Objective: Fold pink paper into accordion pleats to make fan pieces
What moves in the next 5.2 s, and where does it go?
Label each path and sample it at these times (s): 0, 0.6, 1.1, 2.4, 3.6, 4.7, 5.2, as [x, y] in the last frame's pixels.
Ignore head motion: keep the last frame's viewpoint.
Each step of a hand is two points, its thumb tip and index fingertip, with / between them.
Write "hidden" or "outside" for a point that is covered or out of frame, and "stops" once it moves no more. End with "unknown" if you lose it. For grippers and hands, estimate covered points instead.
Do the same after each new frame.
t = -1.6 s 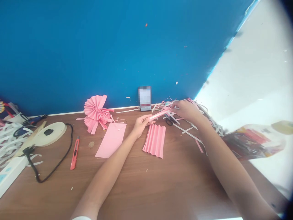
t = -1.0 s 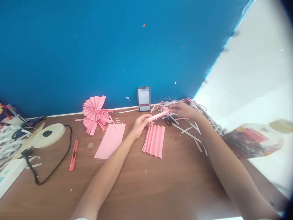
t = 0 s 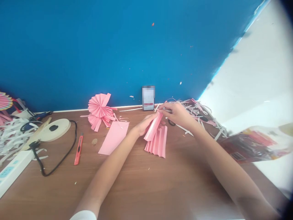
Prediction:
pink accordion-pleated paper: [153, 126] [153, 128] [147, 134] [135, 132] [138, 127] stops
pink accordion-pleated paper: [157, 142] [153, 144] [149, 142] [143, 137] [147, 139] [162, 118] [163, 110]
small blue and silver stapler: [166, 111] [167, 113] hidden [167, 106] [169, 106] [173, 101] [186, 95]
left hand: [159, 113]/[163, 117] [162, 116]/[162, 114] [163, 116]/[163, 120] [150, 119]/[143, 121] [152, 129]/[151, 129] [164, 121]/[165, 120] [156, 117]/[157, 117]
right hand: [162, 110]/[159, 112] [164, 113]/[162, 114] [164, 114]/[162, 117] [165, 109]/[160, 105] [167, 107]/[162, 104] [168, 108]/[168, 99] [183, 95]/[182, 91]

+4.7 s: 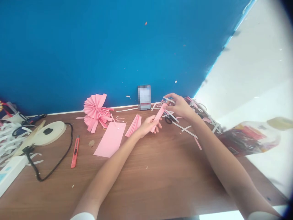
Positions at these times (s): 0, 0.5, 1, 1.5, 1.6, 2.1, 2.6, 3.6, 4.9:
pink accordion-pleated paper: [158, 117] [159, 109] [158, 113] [157, 114] [157, 115] [162, 109] [163, 110] stops
small blue and silver stapler: [169, 100] [181, 94] [172, 107] hidden hidden hidden hidden hidden hidden
left hand: [161, 120]/[162, 119] [153, 117]/[153, 116] [150, 115]/[151, 114] [155, 117]/[158, 114] [155, 117]/[158, 113] [154, 120]/[156, 114] [154, 120]/[156, 114] [154, 118]/[156, 114] [154, 117]/[156, 115]
right hand: [164, 107]/[164, 99] [178, 94]/[177, 90] [168, 108]/[165, 111] [158, 116]/[157, 120] [157, 117]/[156, 120] [156, 119]/[156, 123] [156, 121]/[155, 122] [171, 111]/[171, 110] [172, 109]/[174, 108]

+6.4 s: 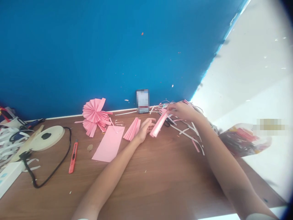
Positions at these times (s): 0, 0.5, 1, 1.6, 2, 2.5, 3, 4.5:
pink accordion-pleated paper: [159, 124] [150, 137] [149, 138] [145, 138] [146, 138] [150, 138] [150, 139] [149, 136]
left hand: [151, 120]/[156, 120] [157, 124]/[160, 124] [156, 122]/[158, 124] [153, 124]/[151, 114] [154, 122]/[153, 114] [156, 122]/[157, 119] [158, 124]/[156, 120] [153, 120]/[151, 118]
right hand: [168, 111]/[168, 113] [158, 121]/[158, 121] [157, 123]/[156, 124] [154, 123]/[156, 125] [156, 120]/[154, 123] [158, 119]/[156, 121] [158, 122]/[159, 125] [160, 114]/[155, 110]

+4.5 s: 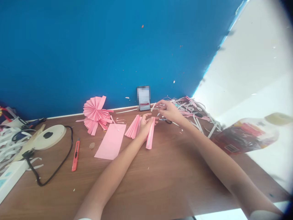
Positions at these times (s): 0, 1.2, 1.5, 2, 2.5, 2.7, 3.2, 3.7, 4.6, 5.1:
pink accordion-pleated paper: [151, 133] [154, 127] [157, 126] [161, 119] [159, 117] [157, 120] [158, 121] [165, 116] [167, 115] [167, 116]
small blue and silver stapler: [160, 107] [163, 117] hidden hidden hidden hidden hidden hidden hidden hidden
left hand: [154, 118]/[152, 115] [159, 122]/[158, 115] [162, 129]/[164, 118] [160, 124]/[159, 118] [150, 117]/[150, 114] [153, 118]/[153, 116] [152, 118]/[154, 118] [153, 118]/[152, 115] [155, 119]/[155, 115] [155, 118]/[156, 115]
right hand: [161, 111]/[157, 107] [159, 118]/[160, 111] [164, 116]/[163, 113] [170, 113]/[170, 107] [172, 114]/[173, 106] [160, 123]/[156, 115] [157, 123]/[153, 116] stops

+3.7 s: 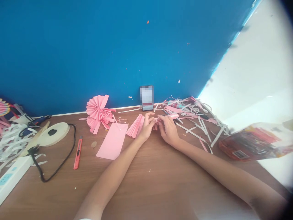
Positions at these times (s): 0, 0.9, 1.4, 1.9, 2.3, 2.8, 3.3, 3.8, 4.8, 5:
right hand: [161, 124]/[157, 116] [160, 124]/[156, 117] [160, 124]/[156, 116] [160, 124]/[156, 116] [160, 124]/[156, 116] [160, 124]/[157, 116] [161, 123]/[156, 116] [161, 122]/[157, 119] [162, 121]/[161, 120] [159, 122]/[161, 121]

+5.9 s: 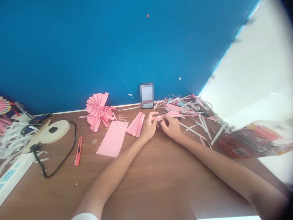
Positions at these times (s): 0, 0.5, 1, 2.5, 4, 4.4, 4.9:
pink accordion-pleated paper: [168, 115] [167, 113] [162, 115] [172, 117] [151, 117] [156, 115] [160, 115]
left hand: [158, 117]/[159, 114] [156, 116]/[158, 116] [156, 116]/[157, 114] [159, 118]/[160, 119] [139, 111]/[141, 115] [144, 112]/[146, 116] [151, 114]/[152, 118]
right hand: [163, 120]/[163, 122] [161, 121]/[157, 117] [163, 120]/[159, 114] [162, 119]/[159, 115] [161, 120]/[159, 116] [169, 113]/[169, 112] [174, 111]/[173, 110]

